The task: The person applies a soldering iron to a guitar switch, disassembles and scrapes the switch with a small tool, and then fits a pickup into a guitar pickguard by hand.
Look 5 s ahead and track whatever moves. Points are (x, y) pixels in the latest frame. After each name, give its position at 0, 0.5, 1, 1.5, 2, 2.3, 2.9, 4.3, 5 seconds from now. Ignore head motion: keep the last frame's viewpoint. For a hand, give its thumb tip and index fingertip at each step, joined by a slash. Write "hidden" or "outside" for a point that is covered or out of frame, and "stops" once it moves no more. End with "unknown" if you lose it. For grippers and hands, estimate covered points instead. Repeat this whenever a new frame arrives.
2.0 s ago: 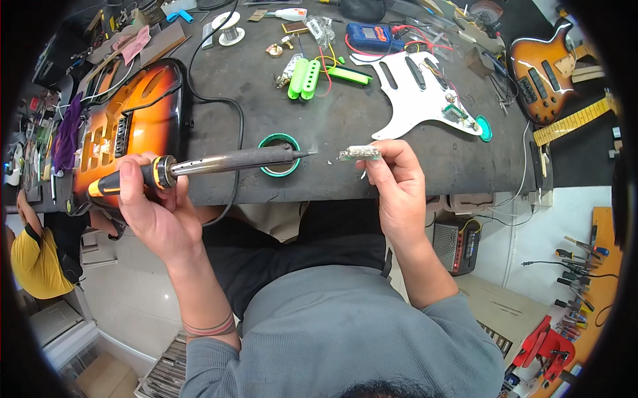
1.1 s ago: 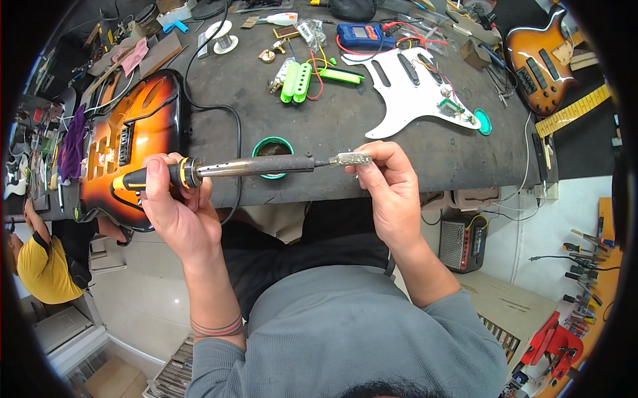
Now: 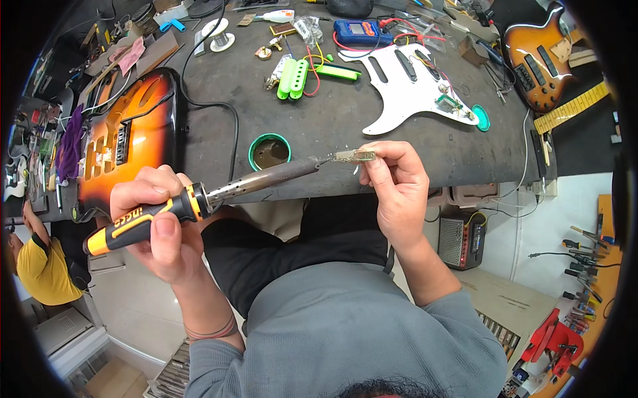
black and orange soldering iron: (225, 191) (258, 219) (284, 235) (260, 226) (227, 217) (241, 228) (265, 236) (287, 245) (274, 237)
small green guitar selector switch: (353, 156) (364, 153) (362, 156) (361, 156) (359, 157) (381, 153) (378, 161) (391, 162) (390, 162)
left hand: (164, 219)/(155, 191) (239, 274)/(203, 240) (272, 282)/(243, 272) (230, 282)/(205, 254) (192, 275)/(175, 248) (199, 283)/(184, 253) (211, 291)/(196, 258) (252, 313)/(225, 276) (224, 303)/(207, 264)
right hand: (371, 158)/(367, 153) (383, 157)/(382, 151) (377, 166)/(382, 167) (377, 162)/(379, 163) (378, 165)/(381, 165) (393, 156)/(391, 153) (388, 164)/(387, 161) (400, 163)/(401, 160) (398, 165)/(397, 161)

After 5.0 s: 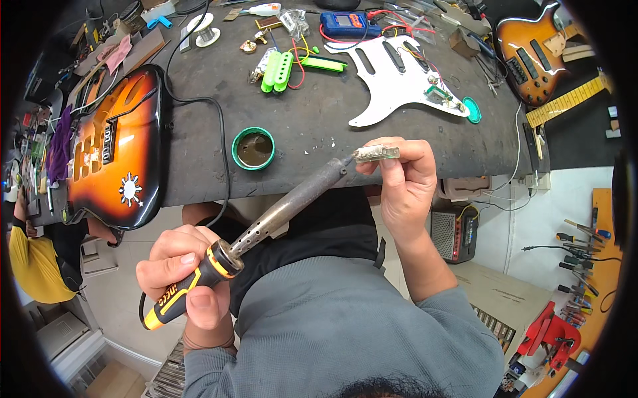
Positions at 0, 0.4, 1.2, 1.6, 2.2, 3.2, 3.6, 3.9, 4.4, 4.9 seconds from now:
black and orange soldering iron: (254, 233) (202, 202) (203, 190) (188, 195) (219, 217) (223, 217) (223, 217) (215, 217) (225, 223) (244, 228)
small green guitar selector switch: (376, 153) (366, 143) (345, 147) (326, 153) (325, 156) (331, 155) (331, 155) (350, 153) (363, 153) (359, 162)
left hand: (204, 301)/(187, 262) (167, 243)/(154, 235) (168, 212)/(160, 211) (145, 227)/(147, 221) (165, 258)/(170, 235) (168, 262)/(169, 236) (170, 259)/(174, 236) (159, 261)/(165, 238) (167, 264)/(174, 240) (182, 270)/(185, 243)
right hand: (385, 156)/(384, 152) (379, 149)/(379, 147) (364, 153)/(370, 148) (338, 163)/(348, 162) (330, 167)/(343, 166) (336, 165)/(348, 167) (336, 167)/(349, 168) (362, 168)/(369, 164) (360, 162)/(374, 164) (353, 167)/(365, 173)

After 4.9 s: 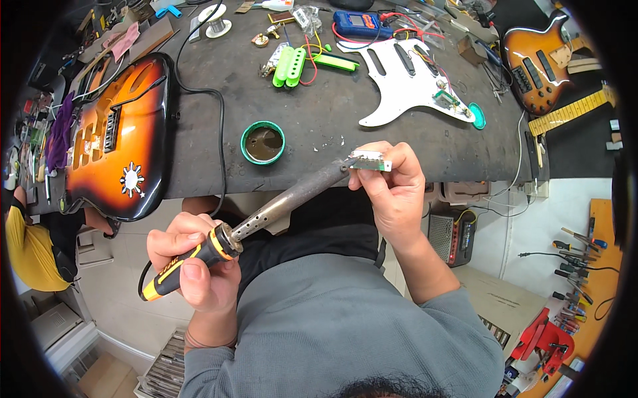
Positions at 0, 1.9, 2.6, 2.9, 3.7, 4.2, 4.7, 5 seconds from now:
black and orange soldering iron: (254, 223) (262, 216) (267, 220) (252, 221) (257, 217) (260, 217) stops
left hand: (187, 265)/(191, 236) (206, 261)/(198, 232) (229, 274)/(207, 246) (199, 270)/(189, 238) (199, 258)/(195, 229) (203, 261)/(198, 229) stops

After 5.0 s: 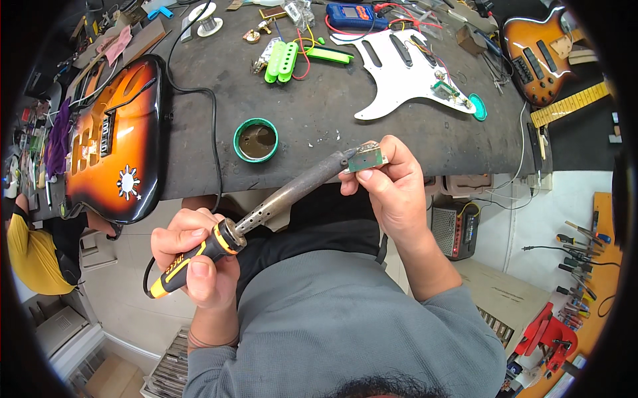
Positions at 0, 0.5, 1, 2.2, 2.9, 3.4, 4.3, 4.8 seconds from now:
black and orange soldering iron: (255, 217) (216, 207) (239, 218) (257, 223) (192, 181) (188, 153) (150, 178) (226, 203)
small green guitar selector switch: (366, 158) (377, 145) (383, 155) (373, 162) (352, 155) (355, 149) (356, 150) (347, 156)
left hand: (200, 265)/(195, 230) (162, 261)/(168, 232) (175, 267)/(180, 237) (192, 263)/(198, 234) (145, 195)/(143, 188) (166, 140)/(162, 145) (98, 210)/(108, 199) (162, 230)/(174, 216)
right hand: (361, 167)/(373, 171) (382, 158)/(391, 161) (377, 163)/(378, 159) (367, 170)/(368, 164) (358, 167)/(363, 167) (359, 160)/(364, 161) (358, 158)/(356, 158) (348, 164)/(342, 161)

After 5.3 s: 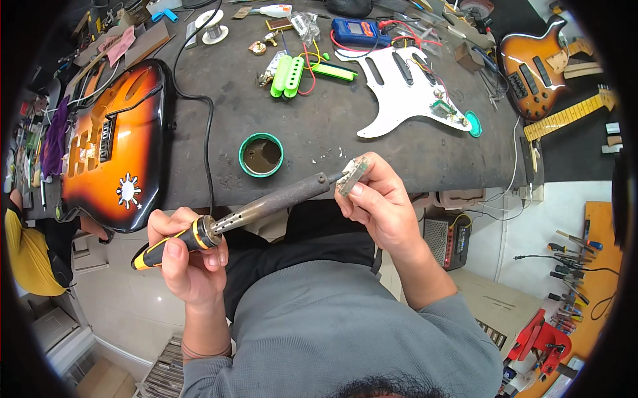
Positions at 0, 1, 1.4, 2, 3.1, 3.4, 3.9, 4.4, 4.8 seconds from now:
black and orange soldering iron: (234, 220) (239, 220) (243, 219) (244, 218) (246, 229) (246, 232) (245, 235) (244, 234) (244, 241)
small green guitar selector switch: (352, 176) (355, 177) (356, 182) (358, 180) (371, 190) (371, 193) (370, 195) stops
left hand: (168, 239)/(181, 231) (175, 240)/(185, 227) (183, 242)/(190, 225) (191, 248)/(191, 223) (184, 254)/(192, 231) (181, 256)/(187, 232) (177, 256)/(187, 235) (176, 257)/(187, 238) (175, 261)/(187, 242)
right hand: (353, 184)/(347, 181) (353, 184)/(353, 182) (362, 193)/(350, 190) (366, 191)/(359, 190) (375, 199)/(369, 196) (371, 201)/(368, 197) (369, 204)/(369, 200) stops

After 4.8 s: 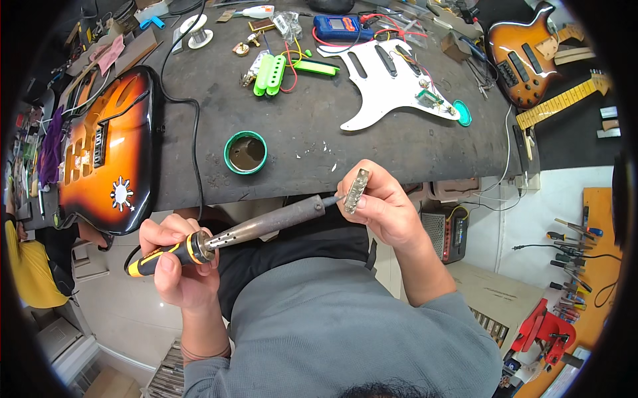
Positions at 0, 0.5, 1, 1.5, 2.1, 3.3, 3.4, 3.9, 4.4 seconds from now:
black and orange soldering iron: (230, 237) (232, 243) (233, 229) (232, 228) (232, 230) (231, 231) (231, 231) (231, 229) (205, 217)
small green guitar selector switch: (357, 190) (360, 191) (354, 195) (352, 197) (350, 197) (349, 196) (349, 196) (347, 195) (355, 151)
left hand: (164, 258)/(175, 240) (164, 262)/(173, 241) (167, 253)/(175, 230) (170, 250)/(178, 229) (172, 258)/(175, 232) (173, 259)/(175, 233) (173, 259)/(175, 232) (172, 256)/(175, 232) (150, 251)/(158, 230)

